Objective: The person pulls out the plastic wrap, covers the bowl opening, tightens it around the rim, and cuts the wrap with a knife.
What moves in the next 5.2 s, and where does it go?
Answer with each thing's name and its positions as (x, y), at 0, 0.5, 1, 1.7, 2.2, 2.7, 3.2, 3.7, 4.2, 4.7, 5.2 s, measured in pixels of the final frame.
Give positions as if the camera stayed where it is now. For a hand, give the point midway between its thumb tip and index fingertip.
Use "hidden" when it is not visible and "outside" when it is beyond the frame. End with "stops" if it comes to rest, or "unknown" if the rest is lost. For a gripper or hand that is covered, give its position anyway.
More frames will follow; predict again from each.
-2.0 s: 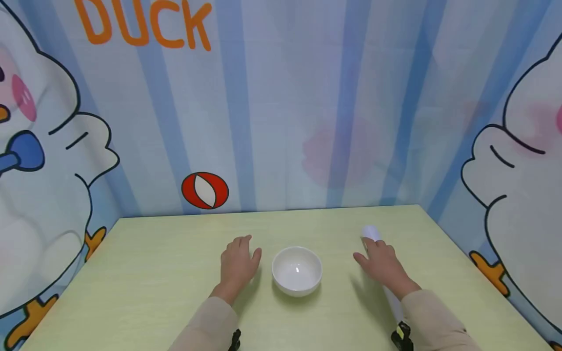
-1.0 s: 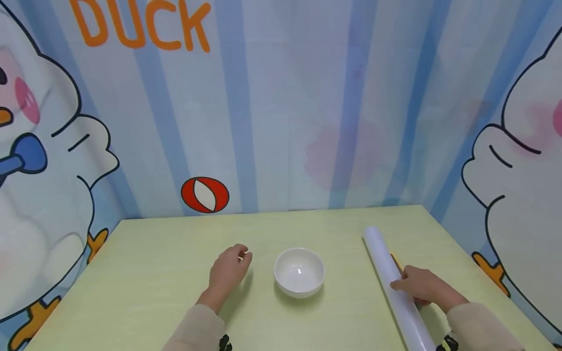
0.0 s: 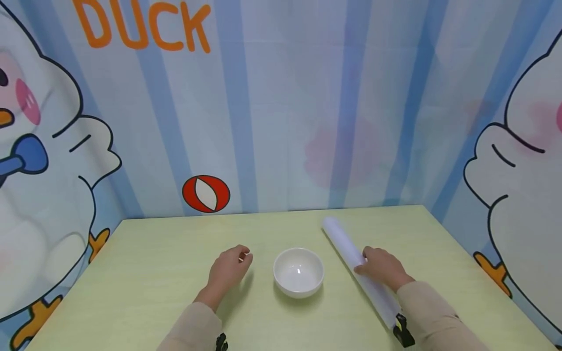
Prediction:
plastic wrap roll: (358, 270) (334, 253) (321, 247) (306, 249) (306, 250) (302, 250) stops
left hand: (252, 248) (250, 249) (255, 250) (264, 239) (265, 241) (263, 245) (261, 245) (262, 237) (260, 229) (260, 227) (264, 230)
right hand: (354, 260) (333, 247) (321, 243) (309, 242) (305, 243) (323, 244) (323, 244) (323, 244) (323, 245) (305, 239) (302, 238)

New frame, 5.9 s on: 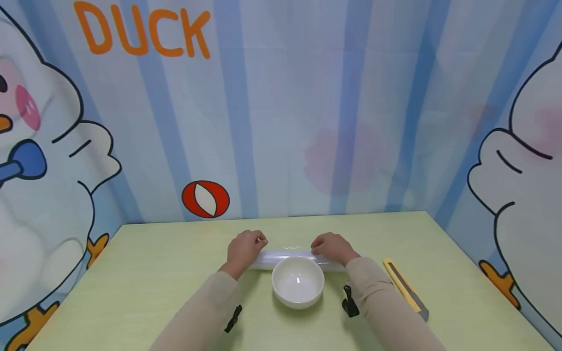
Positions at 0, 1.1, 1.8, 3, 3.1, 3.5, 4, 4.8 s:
left hand: (267, 238) (265, 231) (263, 226) (255, 218) (255, 217) (254, 214) (252, 209) (252, 196)
right hand: (309, 244) (323, 238) (323, 231) (322, 219) (322, 218) (323, 215) (322, 210) (327, 201)

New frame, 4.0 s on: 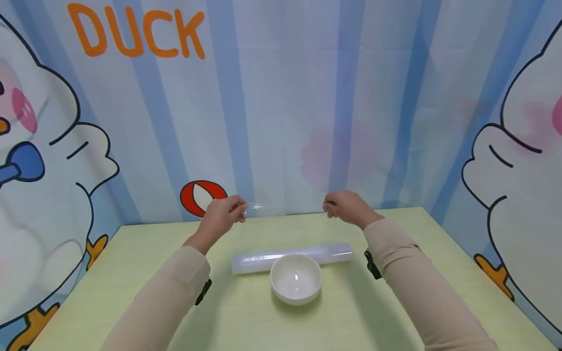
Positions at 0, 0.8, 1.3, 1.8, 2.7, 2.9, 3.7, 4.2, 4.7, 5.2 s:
left hand: (250, 207) (250, 195) (250, 188) (250, 193) (246, 238) (244, 256) (248, 310) (252, 304) (261, 292) (262, 285)
right hand: (319, 208) (324, 198) (325, 193) (327, 200) (333, 246) (336, 260) (343, 298) (332, 295) (323, 296) (326, 292)

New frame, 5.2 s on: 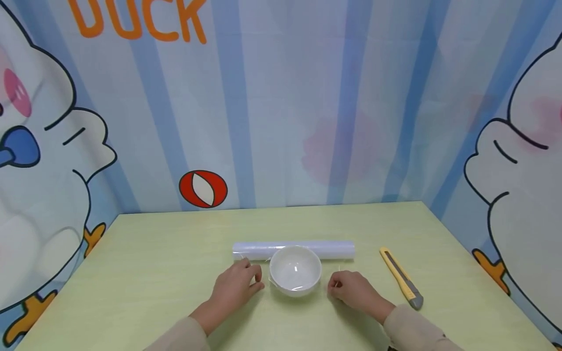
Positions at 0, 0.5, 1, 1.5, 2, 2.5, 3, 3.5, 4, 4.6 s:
left hand: (262, 276) (267, 272) (270, 261) (276, 263) (287, 271) (286, 272) (283, 264) (284, 264) (286, 261) (282, 258)
right hand: (325, 284) (322, 280) (314, 271) (316, 263) (307, 258) (305, 263) (304, 264) (333, 258) (334, 239) (332, 245)

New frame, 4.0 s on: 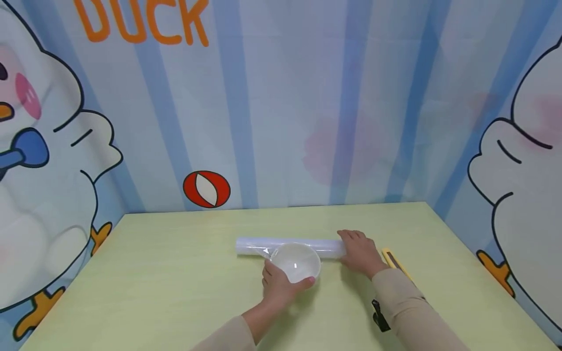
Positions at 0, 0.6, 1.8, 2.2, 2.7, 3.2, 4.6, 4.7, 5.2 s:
plastic wrap roll: (296, 245) (298, 244) (318, 252) (321, 257) (323, 258) (326, 262) (326, 272) stops
right hand: (336, 239) (334, 245) (343, 270) (340, 279) (337, 287) (333, 301) (329, 261) (329, 260) (325, 259)

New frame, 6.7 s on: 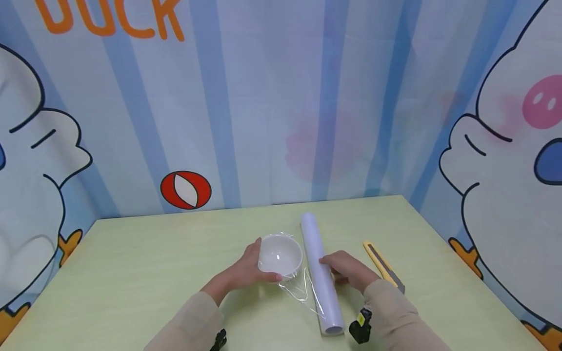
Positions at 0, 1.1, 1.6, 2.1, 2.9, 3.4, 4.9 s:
right hand: (320, 257) (325, 258) (329, 260) (327, 262) (325, 262) (342, 251) (381, 268)

